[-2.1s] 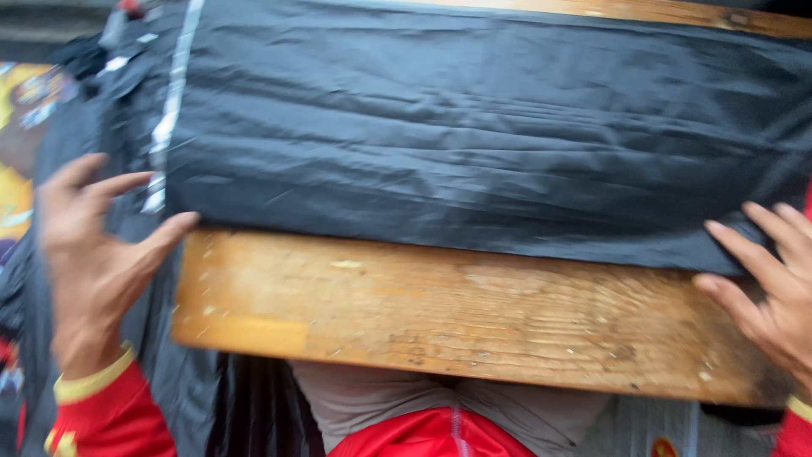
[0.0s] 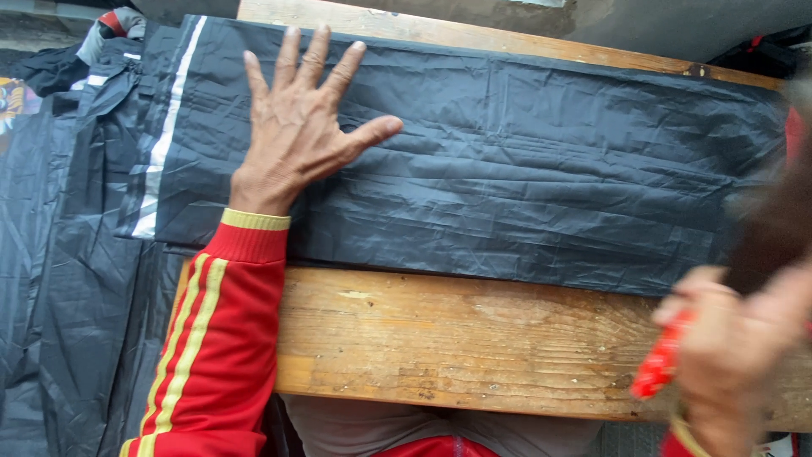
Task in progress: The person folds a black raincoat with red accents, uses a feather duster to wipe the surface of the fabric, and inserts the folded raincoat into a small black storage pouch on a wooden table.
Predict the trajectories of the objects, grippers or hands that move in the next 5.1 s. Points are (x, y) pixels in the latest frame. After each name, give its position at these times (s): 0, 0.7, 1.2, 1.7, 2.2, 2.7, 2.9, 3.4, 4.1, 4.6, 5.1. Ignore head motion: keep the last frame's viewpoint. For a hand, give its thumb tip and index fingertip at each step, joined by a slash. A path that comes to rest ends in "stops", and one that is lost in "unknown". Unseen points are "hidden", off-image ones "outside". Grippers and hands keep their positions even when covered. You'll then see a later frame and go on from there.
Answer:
feather duster with red handle: (768, 241) (537, 187) (712, 218) (722, 211) (733, 203) (602, 190) (381, 191) (361, 139) (348, 167) (373, 184) (311, 203)
left hand: (398, 127)/(361, 45) (405, 143)/(369, 62) (408, 142)/(372, 63) (407, 144)/(370, 64) (408, 142)/(368, 63) (200, 81)/(165, 70) (189, 85)/(170, 76) (194, 87)/(176, 73) (166, 139)/(119, 120) (202, 223)/(155, 209) (202, 229)/(165, 218)
right hand: (697, 288)/(716, 276) (564, 266)/(548, 205) (720, 298)/(722, 242) unknown

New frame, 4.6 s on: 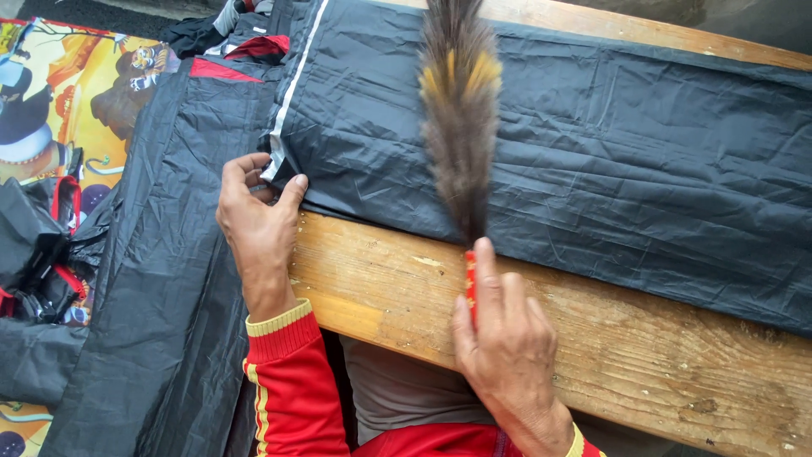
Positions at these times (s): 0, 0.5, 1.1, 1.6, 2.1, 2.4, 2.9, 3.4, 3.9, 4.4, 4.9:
black raincoat with red accents: (609, 163) (612, 160) (711, 183) (711, 183) (711, 183) (711, 183) (711, 183) (700, 179) (685, 173) (682, 166) (666, 167)
feather duster with red handle: (462, 159) (406, 166) (541, 220) outside outside outside (656, 408) (564, 285) (663, 304) (592, 279) outside
left hand: (303, 177)/(269, 159) (303, 182)/(275, 168) (417, 172)/(391, 95) (438, 193)/(426, 122) (439, 188)/(425, 121) (439, 189)/(425, 122) (478, 239)/(509, 220) (506, 169)/(517, 176) (492, 165)/(498, 173) (486, 182)/(501, 182) (480, 187)/(490, 187)
right hand: (457, 300)/(481, 245) (451, 323)/(466, 266) (614, 361)/(624, 308) outside outside outside outside (666, 436)/(656, 389) (701, 431)/(709, 389) (666, 410)/(673, 371) outside

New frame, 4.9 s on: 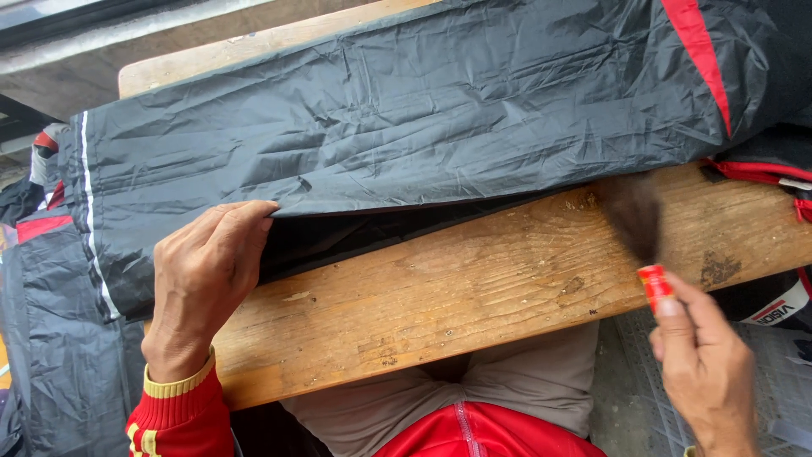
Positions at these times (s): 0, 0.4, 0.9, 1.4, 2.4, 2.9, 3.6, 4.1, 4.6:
black raincoat with red accents: (412, 117) (408, 116) (407, 125) (390, 124) (415, 112) stops
feather duster with red handle: (628, 203) (665, 189) (442, 236) (314, 250) (424, 295) (538, 114) outside stops
left hand: (261, 216)/(268, 211) (259, 216)/(266, 211) (251, 206)/(258, 198) (240, 211)/(251, 211) (176, 283)/(181, 204) (290, 214)/(259, 148) (337, 260)/(328, 193) (342, 229)/(343, 215) (501, 199)/(553, 161)
right hand: (681, 299)/(676, 271) (696, 282)/(691, 261) (484, 346)/(462, 327) (405, 332)/(389, 286) (620, 357)/(581, 303) (619, 205)/(619, 175) (810, 177)/outside (645, 160)/(657, 176) (630, 156)/(640, 188)

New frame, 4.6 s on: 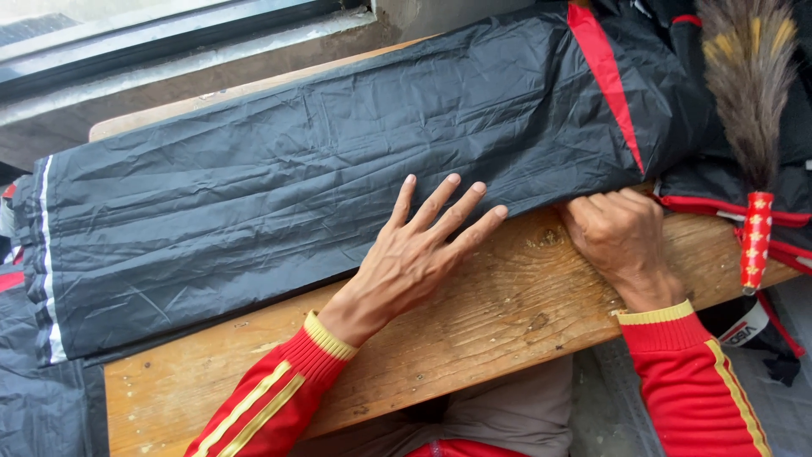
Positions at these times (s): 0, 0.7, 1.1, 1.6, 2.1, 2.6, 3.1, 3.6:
black raincoat with red accents: (374, 159) (395, 173) (383, 172) (381, 175) (381, 175) (381, 175) (384, 166) (359, 176)
left hand: (458, 246)/(500, 212) (512, 262)/(524, 210) (500, 255)/(528, 221) (279, 153)/(259, 110) (248, 163)/(221, 122) (242, 155)/(218, 117) (155, 147)/(127, 127) (85, 167)/(67, 150)
right hand: (578, 199)/(589, 229) (580, 228)/(586, 244) (606, 166)/(647, 104) (583, 167)/(596, 111) (244, 206)/(234, 136) (364, 117)/(370, 67) (487, 66)/(500, 30) (480, 56)/(490, 28)

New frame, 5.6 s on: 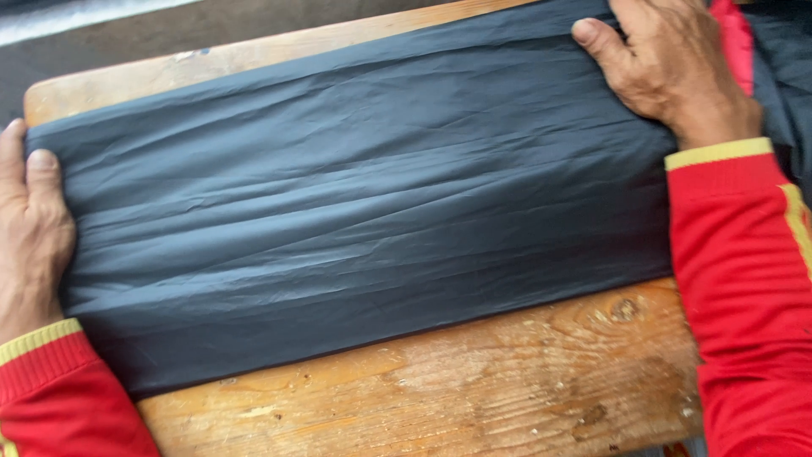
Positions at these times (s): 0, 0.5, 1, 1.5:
black raincoat with red accents: (419, 178) (406, 192) stops
left hand: (40, 157)/(20, 128) (12, 161)/outside (9, 166)/outside outside

